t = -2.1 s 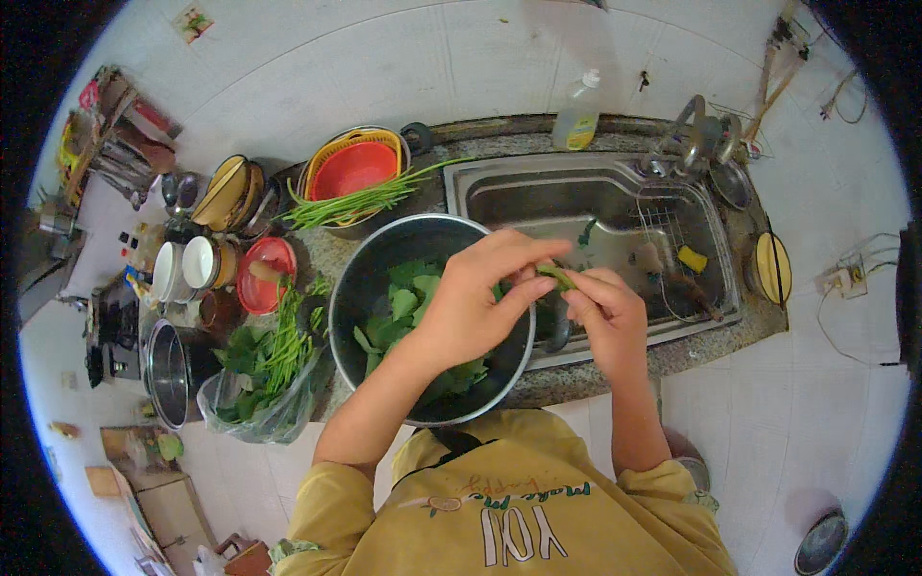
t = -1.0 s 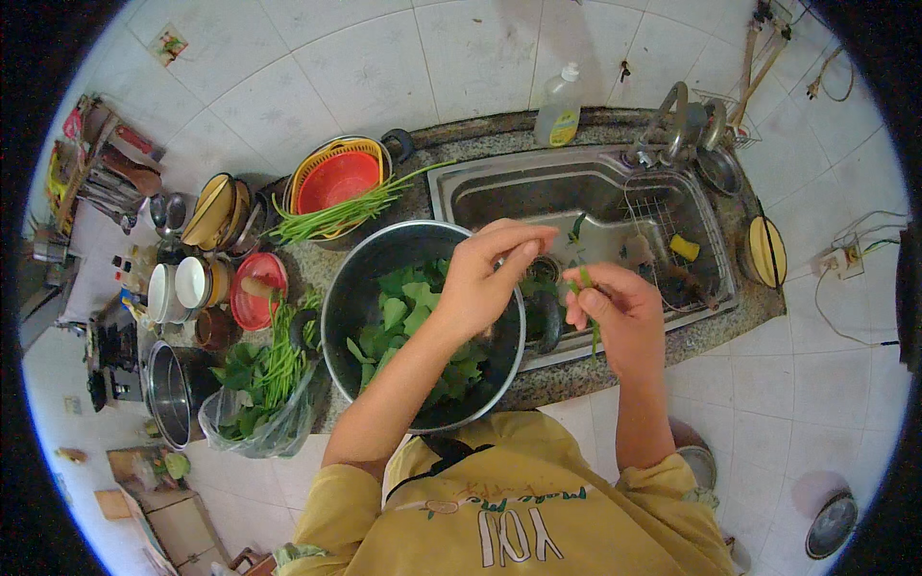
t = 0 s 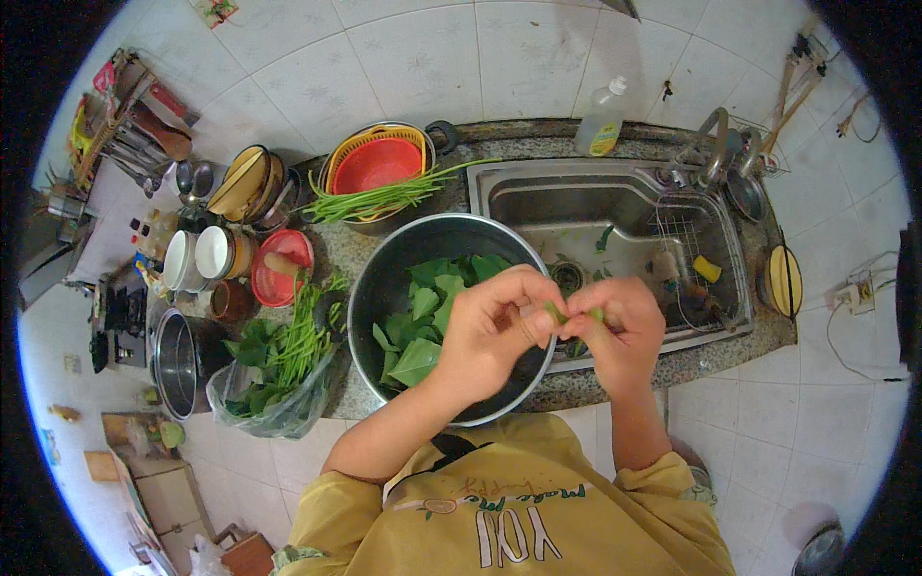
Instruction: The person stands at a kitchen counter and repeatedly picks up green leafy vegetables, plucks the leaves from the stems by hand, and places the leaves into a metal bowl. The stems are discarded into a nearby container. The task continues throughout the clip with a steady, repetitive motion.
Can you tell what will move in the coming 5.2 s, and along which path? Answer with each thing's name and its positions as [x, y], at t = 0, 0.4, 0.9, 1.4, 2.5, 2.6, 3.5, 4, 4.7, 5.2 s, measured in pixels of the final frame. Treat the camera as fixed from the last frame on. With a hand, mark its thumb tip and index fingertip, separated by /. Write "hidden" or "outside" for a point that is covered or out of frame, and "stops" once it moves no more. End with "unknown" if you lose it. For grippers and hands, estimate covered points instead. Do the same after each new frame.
bare green stem: [573, 314] [533, 287] [556, 298] [575, 300] [652, 282] [657, 284] [704, 284] [627, 273] [614, 212] [522, 244]
left hand: [553, 316]/[555, 304] [490, 268]/[490, 256] [521, 307]/[529, 291] [559, 307]/[570, 303] [588, 324]/[584, 326] [586, 332]/[580, 336] [578, 249]/[574, 222] [587, 306]/[587, 294] [526, 265]/[517, 233] [401, 315]/[399, 297]
right hand: [572, 314]/[575, 308] [578, 320]/[573, 298] [597, 311]/[586, 291] [589, 299]/[578, 295] [668, 260]/[649, 261] [677, 259]/[659, 259] [739, 270]/[728, 258] [663, 249]/[646, 241] [625, 216]/[615, 219] [522, 258]/[512, 239]

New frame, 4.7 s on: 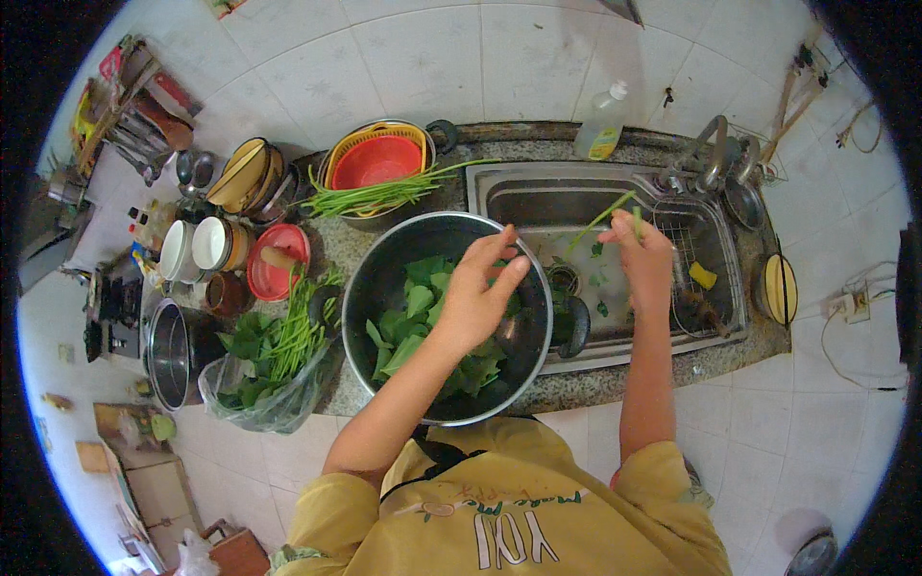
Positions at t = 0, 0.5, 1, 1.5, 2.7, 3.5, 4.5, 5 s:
bare green stem: [612, 216] [520, 244] [367, 303] [381, 184] hidden hidden hidden hidden
green stem with broad leaf: hidden hidden hidden hidden hidden [258, 322] [387, 325] [409, 326]
left hand: [524, 265]/[516, 234] [397, 311]/[396, 293] [327, 314]/[330, 305] [297, 379]/[304, 373] [290, 346]/[293, 324] [256, 339]/[252, 331] [347, 407]/[369, 368] [338, 407]/[370, 348]
right hand: [623, 220]/[612, 223] [520, 258]/[510, 239] [413, 288]/[407, 280] [385, 181]/[382, 176] [353, 269]/[346, 263] [342, 351]/[338, 340] [424, 280]/[423, 272] [476, 270]/[467, 253]

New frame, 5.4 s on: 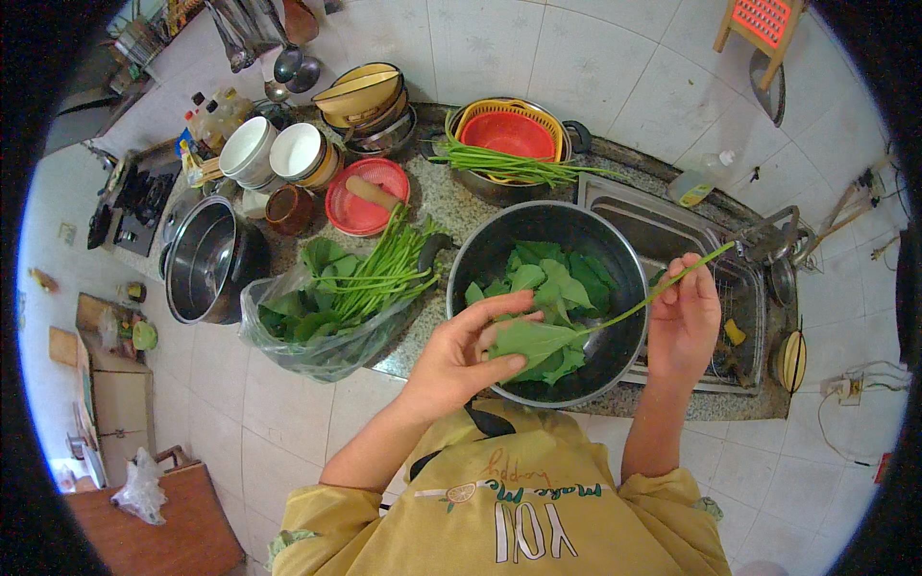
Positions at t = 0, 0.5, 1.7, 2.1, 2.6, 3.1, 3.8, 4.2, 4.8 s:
green stem with broad leaf: [634, 308] [631, 306] [629, 348] [615, 344] [615, 341] [619, 346] [629, 338] [631, 334] [632, 329]
left hand: [525, 366]/[529, 303] [506, 411]/[537, 382] [531, 365]/[523, 320] [511, 349]/[504, 321] [484, 397]/[524, 304] [536, 373]/[537, 311] [486, 311]/[557, 320] [492, 312]/[563, 320] [557, 392]/[562, 309]
right hand: [695, 274]/[686, 258] [690, 287]/[687, 271] [704, 322]/[692, 315] [684, 337]/[677, 329] [686, 329]/[679, 322] [684, 332]/[676, 325] [695, 321]/[690, 314] [697, 317]/[691, 308] [696, 312]/[691, 304]

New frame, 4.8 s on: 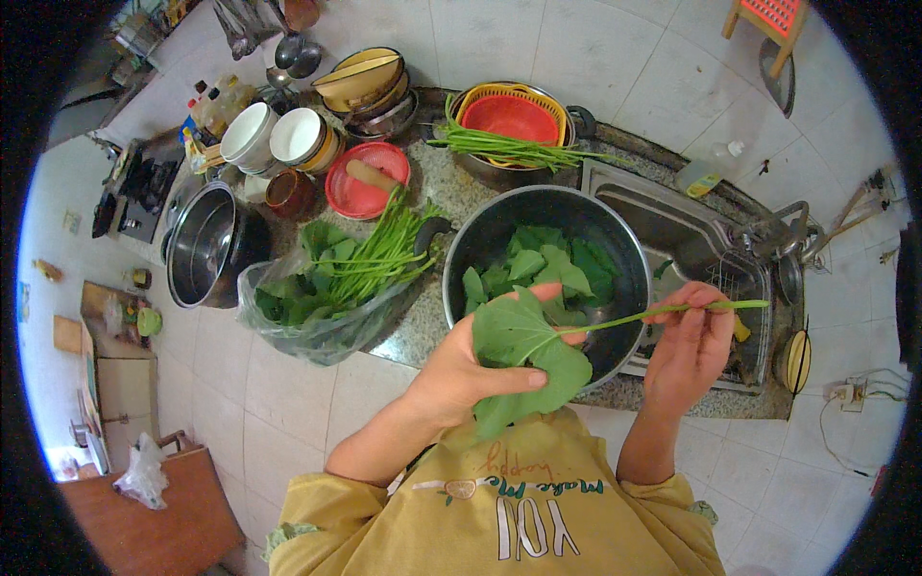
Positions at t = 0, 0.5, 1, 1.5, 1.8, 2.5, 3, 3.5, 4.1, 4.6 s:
green stem with broad leaf: [628, 318] [637, 316] [678, 292] [652, 306] [667, 303] [656, 320] [605, 314] [638, 301] [573, 293] [582, 295]
left hand: [547, 381]/[556, 294] [539, 368]/[551, 345] [493, 303]/[499, 294] [585, 383]/[606, 343] [577, 406]/[621, 328] [573, 370]/[578, 381] [537, 307]/[536, 322] [534, 293]/[538, 277] [552, 301]/[560, 283] [571, 307]/[569, 278]
right hand: [697, 303]/[692, 295] [703, 293]/[694, 285] [746, 295]/[738, 284] [715, 285]/[704, 276] [733, 285]/[723, 276] [695, 301]/[693, 296] [628, 313]/[633, 307] [624, 306]/[626, 302] [598, 312]/[602, 291] [577, 311]/[586, 297]

